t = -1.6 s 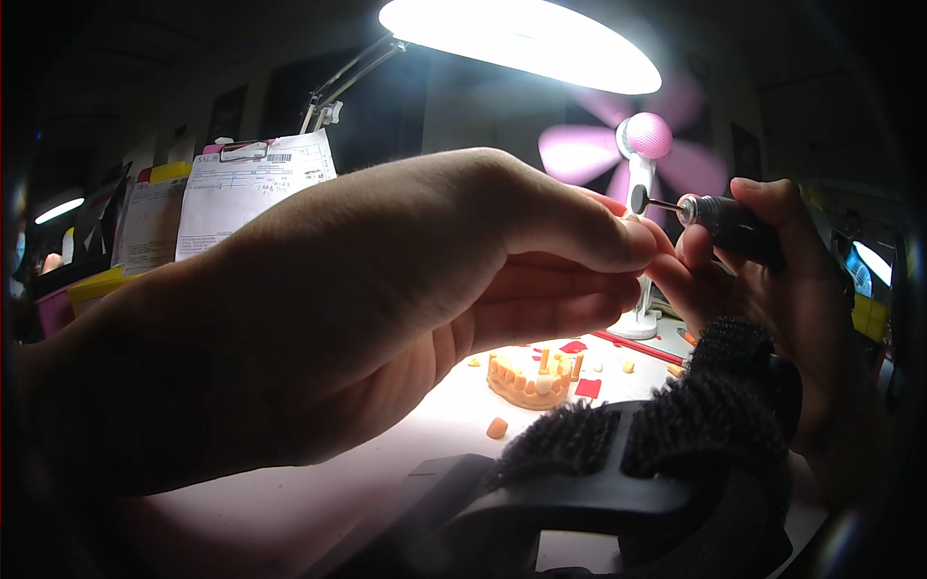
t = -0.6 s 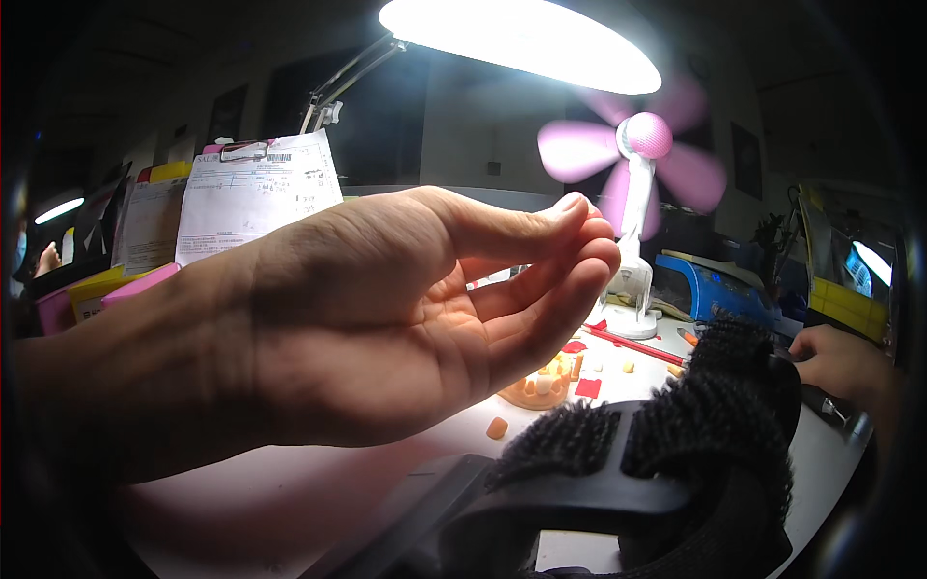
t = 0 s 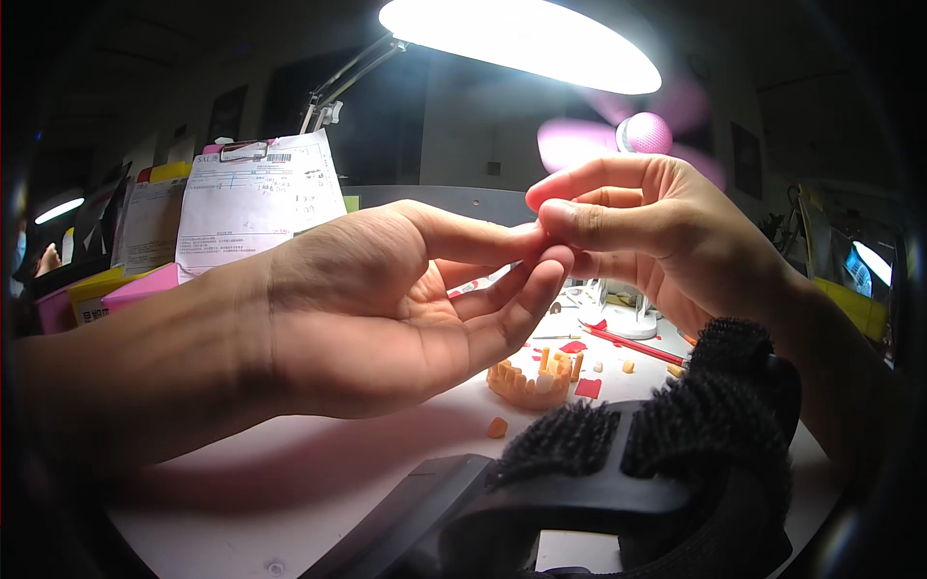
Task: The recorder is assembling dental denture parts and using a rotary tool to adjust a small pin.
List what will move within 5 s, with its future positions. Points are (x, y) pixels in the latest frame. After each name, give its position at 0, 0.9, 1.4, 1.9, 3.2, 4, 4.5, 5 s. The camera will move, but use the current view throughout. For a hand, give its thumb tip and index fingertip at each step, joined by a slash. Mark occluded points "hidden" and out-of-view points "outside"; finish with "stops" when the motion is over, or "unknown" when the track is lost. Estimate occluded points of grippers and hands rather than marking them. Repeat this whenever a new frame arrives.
red articulating paper piece: (588, 388) (588, 388) (588, 388) (588, 388) (562, 329) (549, 350) (546, 357) (549, 365)
left hand: (520, 216)/(549, 251) (544, 387)/(519, 377) (541, 384)/(518, 378) (549, 397)/(525, 388) (542, 330)/(516, 338) (536, 376)/(507, 371) (533, 385)/(504, 376) (545, 396)/(515, 384)
right hand: (553, 210)/(530, 202) (563, 376)/(558, 360) (574, 387)/(559, 376) (629, 385)/(619, 375) (582, 341)/(569, 349) (565, 373)/(566, 371) (556, 389)/(559, 382) (561, 394)/(566, 386)

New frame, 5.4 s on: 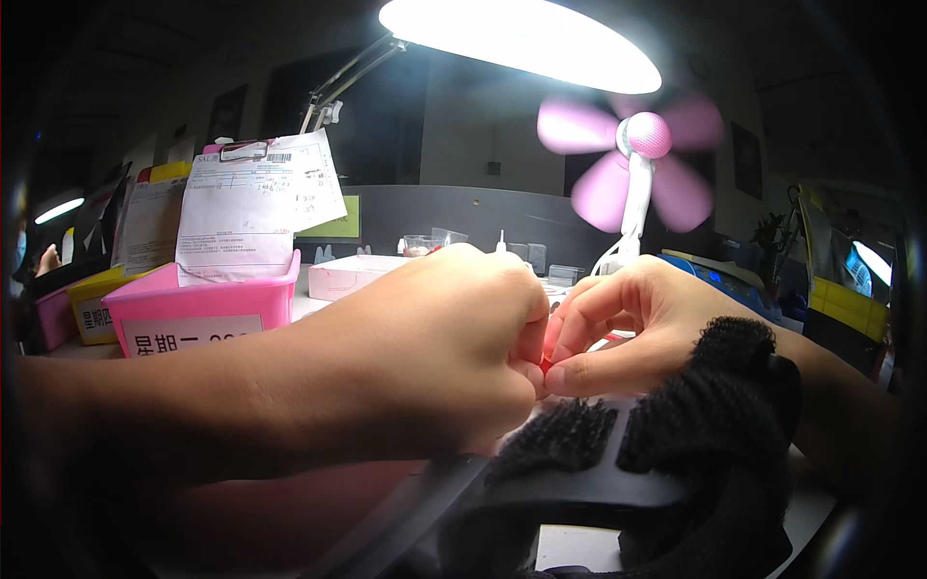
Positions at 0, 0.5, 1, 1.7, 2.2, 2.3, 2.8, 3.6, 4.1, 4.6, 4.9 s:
small dental crown: hidden hidden hidden hidden hidden hidden (553, 264) (607, 250) (608, 246) (599, 242) (584, 239)
red articulating paper piece: (546, 363) (547, 362) (546, 363) (544, 367) (545, 366) (546, 366) (568, 312) (645, 393) stops
left hand: (527, 394)/(496, 378) (538, 392)/(506, 376) (537, 397)/(506, 380) (535, 399)/(504, 380) (536, 396)/(502, 383) (537, 402)/(497, 385) (565, 264)/(539, 282) (584, 235)/(596, 256) (579, 239)/(600, 258) (572, 235)/(584, 258) (555, 226)/(571, 253)
right hand: (560, 391)/(562, 387) (560, 389)/(564, 383) (562, 387)/(563, 383) (562, 389)/(560, 382) (561, 394)/(558, 387) (559, 394)/(556, 387) (582, 334)/(578, 339) (785, 372)/(801, 355) (765, 375)/(768, 325) (737, 344)/(738, 335) (753, 359)/(753, 353)

